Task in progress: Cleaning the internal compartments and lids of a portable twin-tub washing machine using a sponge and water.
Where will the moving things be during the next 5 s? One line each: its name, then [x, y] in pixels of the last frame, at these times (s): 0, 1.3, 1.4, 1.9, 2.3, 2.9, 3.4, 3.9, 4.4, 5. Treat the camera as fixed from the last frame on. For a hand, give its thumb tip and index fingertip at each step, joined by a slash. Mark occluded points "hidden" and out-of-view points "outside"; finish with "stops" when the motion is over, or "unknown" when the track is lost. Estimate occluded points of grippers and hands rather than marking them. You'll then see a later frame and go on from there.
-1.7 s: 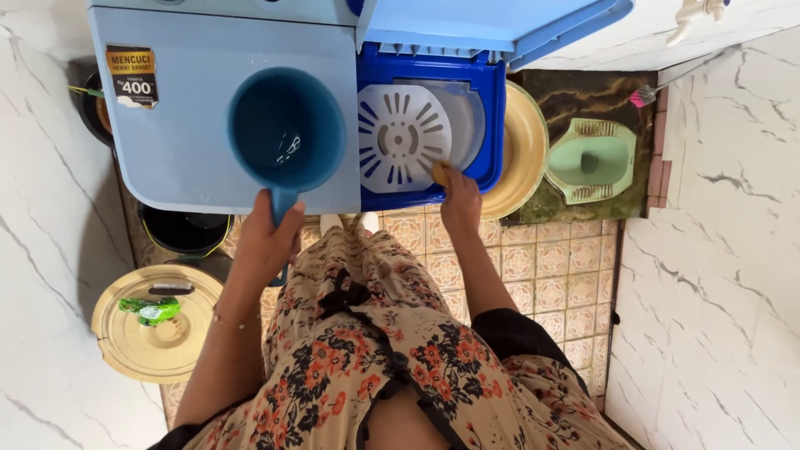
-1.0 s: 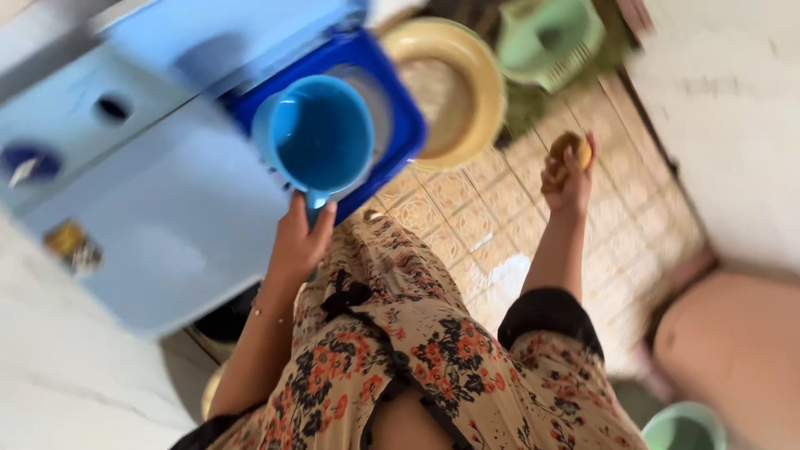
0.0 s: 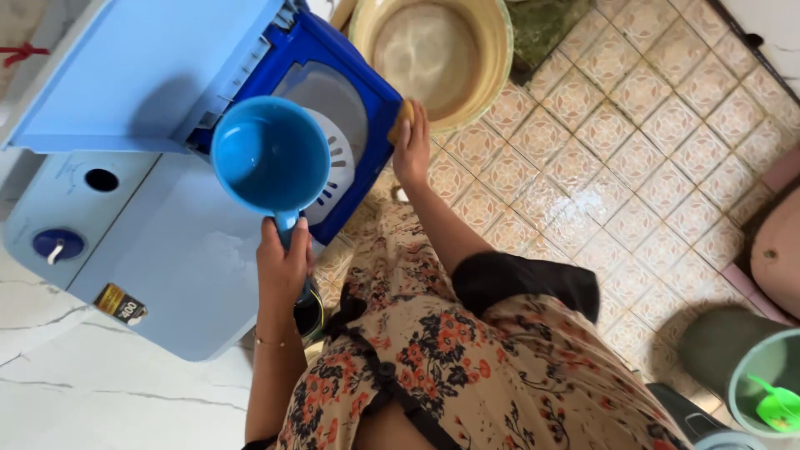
blue plastic water dipper: [270, 156] [263, 173] [268, 178] [234, 234] [157, 350] outside outside [155, 411] [152, 367] [246, 208]
yellow-brown sponge: [402, 120] hidden hidden [472, 75] [383, 205] [327, 219] [366, 167] [231, 29] [255, 114] [358, 111]
large light-blue wash tub lid: [181, 256] [181, 256] [181, 256] [181, 256] [181, 256] [181, 256] [218, 200] [50, 139] [114, 135] [114, 135]
left hand: [304, 220]/[296, 225] [301, 233]/[294, 233] [305, 240]/[298, 237] [290, 281]/[280, 277] [245, 347]/[237, 348] [185, 440]/[175, 444] [220, 433]/[220, 432] [236, 387]/[236, 386] [223, 361]/[226, 351] [297, 273]/[289, 251]
right hand: [401, 118]/[406, 99] [547, 106]/[553, 106] [545, 107]/[553, 104] [464, 92]/[469, 49] [366, 204]/[341, 182] [324, 212]/[289, 211] [348, 159]/[347, 159] outside/[161, 23] [246, 104]/[237, 73] [377, 85]/[344, 81]

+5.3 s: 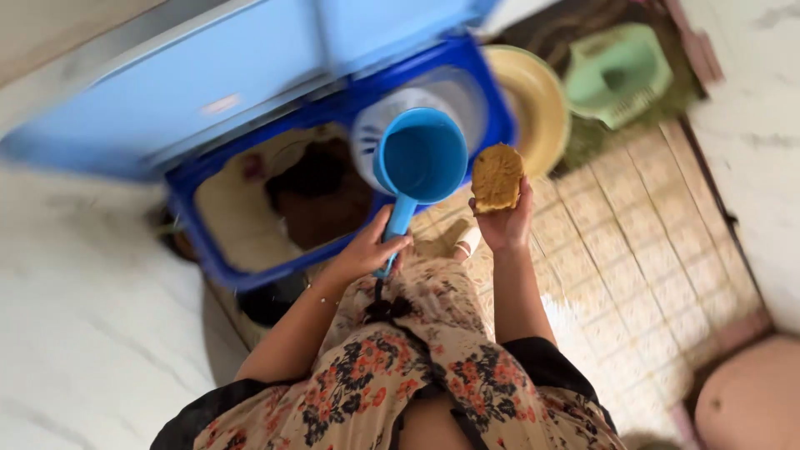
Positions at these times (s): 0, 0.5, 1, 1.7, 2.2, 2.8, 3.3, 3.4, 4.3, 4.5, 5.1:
blue plastic water dipper: [421, 156] [548, 143] [458, 153] [526, 145] [494, 163] [380, 173] [413, 151] stops
yellow-brown sponge: [496, 177] [597, 197] [582, 197] [592, 156] [518, 161] [368, 171] [400, 156] [406, 153] [277, 200] [297, 191] [298, 181]
bundle of brown clothes: [319, 194] [319, 194] [319, 194] [319, 194] [319, 194] [319, 194] [319, 194] [319, 194] [299, 197] [305, 192] [302, 202]
left hand: [408, 239]/[409, 213] [537, 178]/[535, 172] [484, 177]/[478, 169] [533, 183]/[524, 183] [497, 235]/[484, 223] [377, 243]/[371, 230] [360, 239]/[344, 213] [234, 234]/[223, 221] [294, 192]/[295, 195] [303, 217]/[311, 186] [322, 201]/[330, 189]
right hand: [530, 177]/[500, 159] [621, 201]/[601, 186] [601, 198]/[584, 190] [612, 155]/[609, 143] [473, 175]/[467, 142] [364, 153]/[352, 147] [405, 119]/[411, 141] [405, 109]/[408, 123] [287, 216]/[276, 183] [303, 205]/[290, 171] [300, 194]/[292, 160]

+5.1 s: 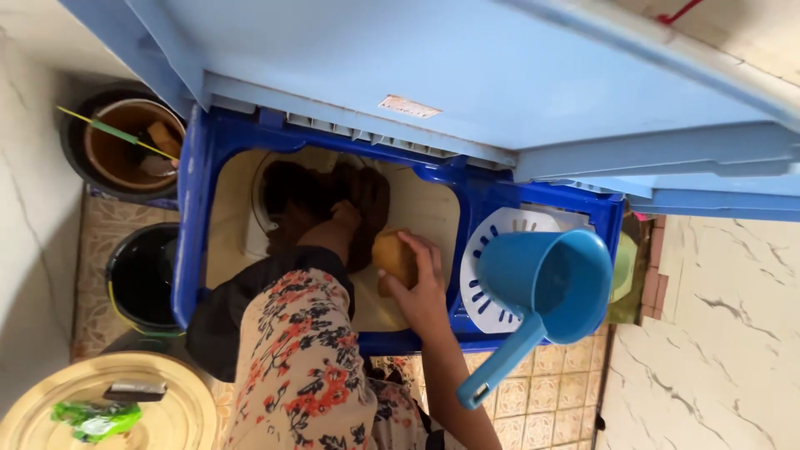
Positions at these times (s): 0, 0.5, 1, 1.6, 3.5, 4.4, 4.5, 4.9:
yellow-brown sponge: [392, 260] [399, 262] [402, 271] [377, 321] [351, 240] [534, 185] [482, 194] [585, 211]
large light-blue wash tub lid: [419, 75] [419, 75] [419, 75] [419, 75] [462, 113] [392, 107] [390, 112] [378, 104]
bundle of brown clothes: [325, 206] [334, 249] [322, 244] [312, 272] hidden [166, 351] stops
left hand: [350, 223]/[364, 213] [328, 243]/[347, 217] [285, 280]/[284, 231] [262, 347]/[242, 298] [201, 207]/[239, 143] [317, 271]/[304, 176] [315, 281]/[300, 183] [298, 245]/[281, 160]
right hand: [384, 273]/[401, 234] [389, 271]/[414, 242] [394, 271]/[427, 247] [398, 312]/[367, 290] [342, 261]/[413, 242] [513, 184]/[532, 189] [496, 189]/[506, 195] [594, 222]/[600, 201]

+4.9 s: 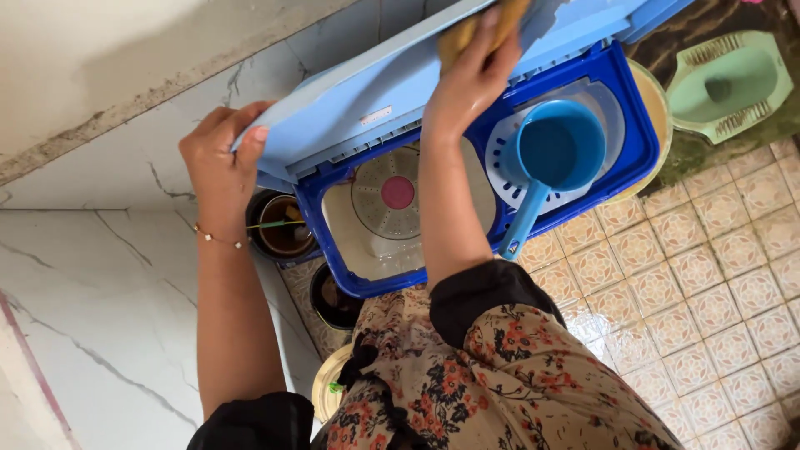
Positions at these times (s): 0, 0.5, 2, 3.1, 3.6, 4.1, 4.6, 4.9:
yellow-brown sponge: [481, 29] [510, 33] [447, 59] [406, 55] [396, 61] [386, 66] [376, 71] [308, 125]
large light-blue wash tub lid: [394, 87] [387, 89] [380, 105] [366, 96] [370, 95] [373, 96] [365, 96] [398, 91]
left hand: [271, 128]/[265, 111] [268, 124]/[262, 111] [275, 129]/[266, 119] [269, 122]/[260, 110] [270, 121]/[260, 110] [271, 121]/[268, 113] [248, 111]/[278, 108] [249, 107]/[278, 107]
right hand: [486, 30]/[492, 14] [497, 38]/[516, 7] [433, 84]/[427, 54] [431, 67]/[419, 39] unknown

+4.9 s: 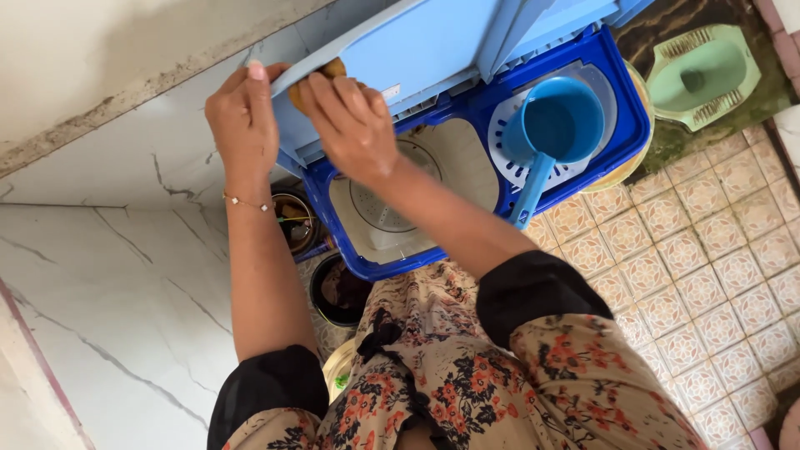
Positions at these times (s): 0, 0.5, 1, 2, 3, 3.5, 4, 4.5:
yellow-brown sponge: [315, 85] [399, 38] [450, 3] [297, 97] [288, 118] [297, 126] [307, 132] [402, 77]
large light-blue wash tub lid: [400, 60] [379, 78] [377, 70] [388, 66] [397, 73] [397, 74] [408, 50] [412, 28]
left hand: [255, 63]/[283, 67] [278, 70]/[289, 68] [270, 68]/[282, 64] [246, 58]/[304, 59] [273, 65]/[302, 61] [290, 86]/[311, 64] [299, 79]/[305, 64] [295, 75]/[296, 67]
right hand: [323, 101]/[315, 78] [421, 43]/[397, 25] [481, 7]/outside [303, 108]/[293, 87] [292, 138]/[279, 123] [299, 134]/[295, 118] [303, 135]/[314, 126] [395, 83]/[420, 71]

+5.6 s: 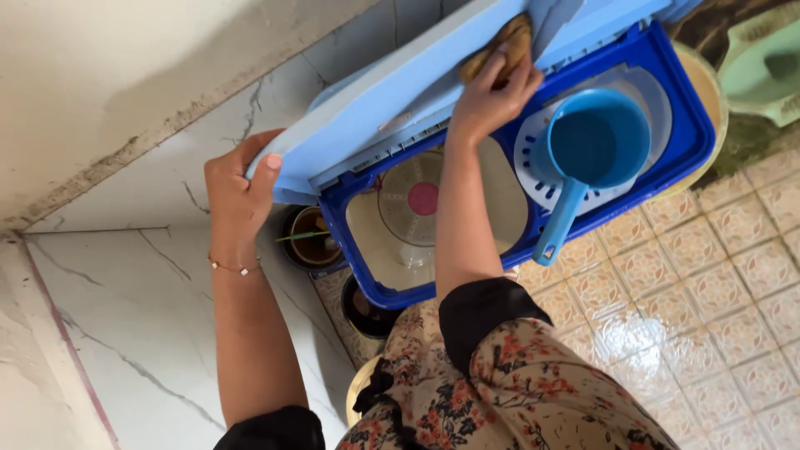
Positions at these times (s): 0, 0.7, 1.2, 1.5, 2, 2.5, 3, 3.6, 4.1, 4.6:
yellow-brown sponge: [499, 53] [377, 110] [480, 96] [417, 135] [458, 113] [467, 109] [433, 130] [391, 156] [388, 148] [335, 137]
large light-blue wash tub lid: [406, 94] [420, 83] [410, 104] [415, 101] [402, 100] [386, 97] [362, 109] [355, 113] [350, 112] [342, 105]
left hand: [280, 150]/[279, 134] [276, 152]/[278, 139] [279, 161]/[279, 144] [289, 154]/[291, 138] [290, 142]/[289, 128] [296, 139]/[294, 123] [282, 135]/[281, 123] [277, 134]/[280, 123] [274, 135]/[275, 122] [269, 133]/[273, 120]
right hand: [505, 50]/[526, 40] [382, 123]/[394, 123] [479, 96]/[495, 85] [421, 133]/[423, 137] [465, 126]/[460, 101] [467, 118]/[470, 101] [310, 195]/[303, 173] [405, 146]/[385, 136] [387, 149]/[407, 120] [337, 147]/[331, 143]

